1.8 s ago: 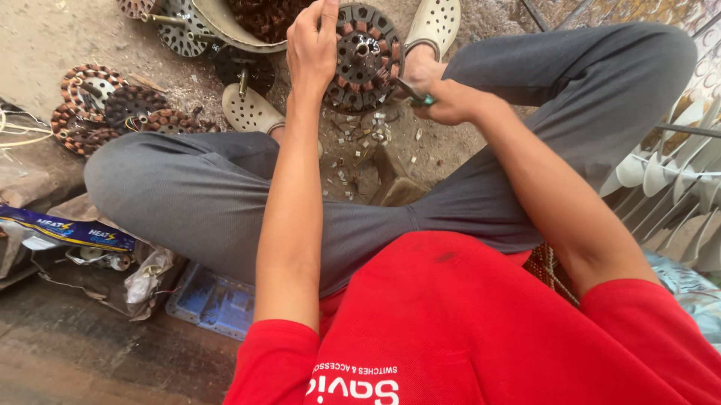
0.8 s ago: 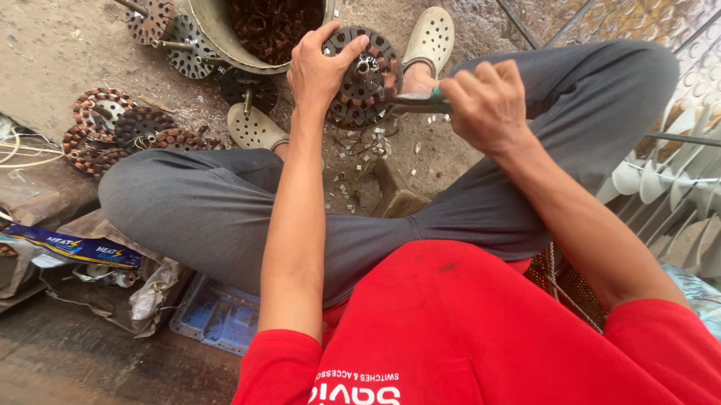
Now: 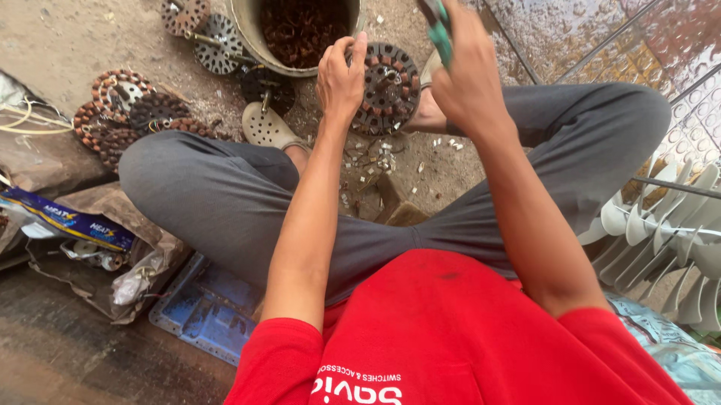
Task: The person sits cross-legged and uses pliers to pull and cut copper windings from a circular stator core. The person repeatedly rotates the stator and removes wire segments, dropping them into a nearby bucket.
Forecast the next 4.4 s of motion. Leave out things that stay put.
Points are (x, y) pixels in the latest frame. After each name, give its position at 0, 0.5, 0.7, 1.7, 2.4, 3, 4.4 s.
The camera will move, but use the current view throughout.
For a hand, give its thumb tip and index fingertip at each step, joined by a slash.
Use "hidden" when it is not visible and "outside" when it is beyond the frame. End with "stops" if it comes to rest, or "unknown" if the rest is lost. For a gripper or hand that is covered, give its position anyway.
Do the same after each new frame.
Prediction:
teal-handled pliers: (437, 25) (441, 32) (413, 18) (496, 31) (414, 67) (414, 44) (442, 111)
round stator core with copper windings: (384, 84) (389, 86) (388, 88) (391, 91) (391, 128) (388, 123) (385, 78)
left hand: (364, 36)/(354, 41) (373, 49)/(347, 48) (376, 51)/(351, 46) (375, 49)/(353, 48) (369, 98)/(350, 93) (368, 94)/(349, 89) (358, 44)/(350, 46)
right hand: (453, 61)/(448, 14) (431, 62)/(425, 25) (422, 35)/(423, 19) (478, 45)/(478, 31) (412, 69)/(408, 79) (412, 40)/(404, 50) (454, 133)/(449, 124)

